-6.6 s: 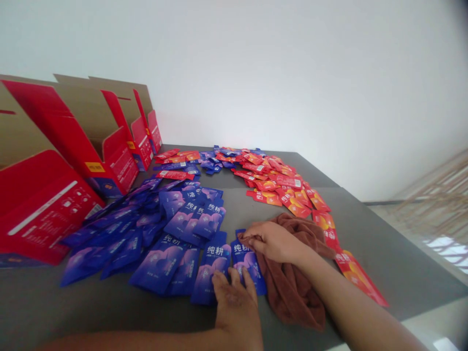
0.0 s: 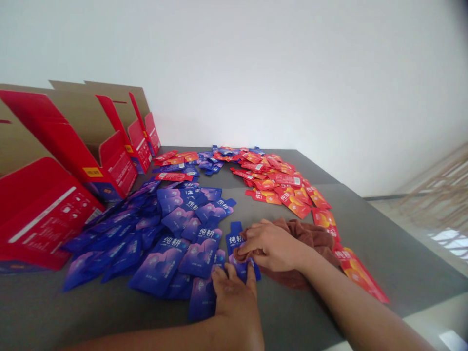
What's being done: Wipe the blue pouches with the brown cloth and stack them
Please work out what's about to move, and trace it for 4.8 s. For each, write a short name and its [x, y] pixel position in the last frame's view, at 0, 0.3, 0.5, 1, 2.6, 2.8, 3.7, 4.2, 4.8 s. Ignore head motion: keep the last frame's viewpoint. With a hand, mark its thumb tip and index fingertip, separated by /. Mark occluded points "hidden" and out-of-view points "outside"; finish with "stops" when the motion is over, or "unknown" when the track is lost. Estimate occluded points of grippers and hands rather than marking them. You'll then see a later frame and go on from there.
brown cloth: [300, 248] [300, 248] [301, 245] [300, 248] [301, 243] [297, 245] [301, 242] [302, 239] [302, 238]
right hand: [252, 258]/[240, 260] [247, 242]/[237, 239] [247, 258]/[238, 256] [244, 241]/[233, 238] [245, 242]/[233, 242] [254, 262]/[242, 270] [251, 256]/[240, 259] [251, 249]/[239, 251] [251, 240]/[239, 240]

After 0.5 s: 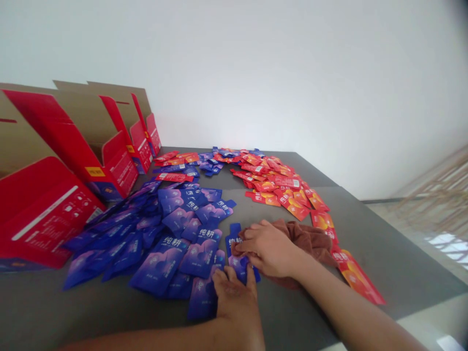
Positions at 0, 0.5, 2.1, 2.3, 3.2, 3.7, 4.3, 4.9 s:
right hand: [247, 258]/[237, 256] [243, 241]/[233, 238] [245, 243]/[233, 243] [253, 263]/[242, 270] [250, 256]/[240, 260] [250, 249]/[239, 251] [251, 241]/[239, 241] [251, 237]/[240, 235]

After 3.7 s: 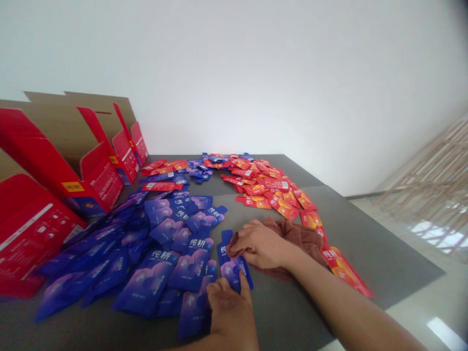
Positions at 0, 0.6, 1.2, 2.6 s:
right hand: [243, 255]/[231, 258] [243, 247]/[231, 248] [243, 242]/[233, 241] [248, 254]/[241, 248]

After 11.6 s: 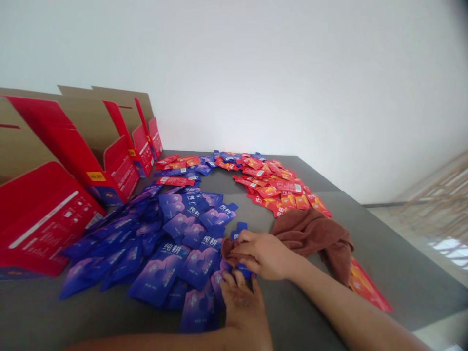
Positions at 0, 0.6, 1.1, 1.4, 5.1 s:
brown cloth: [311, 234] [310, 235] [309, 235] [314, 237] [306, 226]
right hand: [241, 259]/[231, 259] [241, 254]/[230, 253] [240, 259]/[231, 259] [250, 244]/[244, 233] [329, 161]/[332, 165]

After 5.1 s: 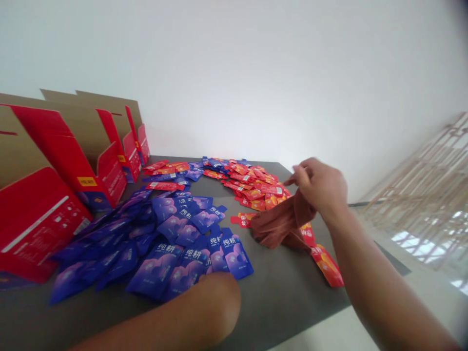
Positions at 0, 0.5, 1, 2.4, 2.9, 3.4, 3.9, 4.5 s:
brown cloth: [284, 220] [273, 225] stops
right hand: [298, 167]/[301, 171] [232, 252]/[227, 236] [234, 235]/[233, 230] [248, 260]/[240, 266] [248, 257]/[241, 264] [247, 253]/[237, 260] [242, 246]/[234, 244] [244, 246]/[235, 249]

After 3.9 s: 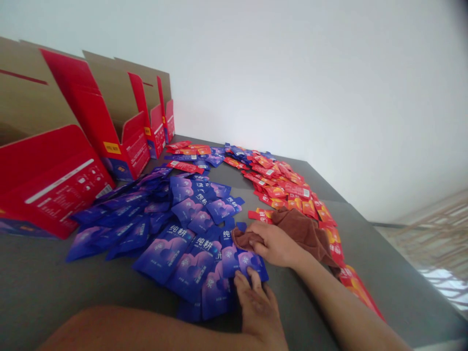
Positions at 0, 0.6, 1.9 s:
right hand: [257, 246]/[248, 241] [259, 246]/[248, 247] [267, 262]/[253, 269]

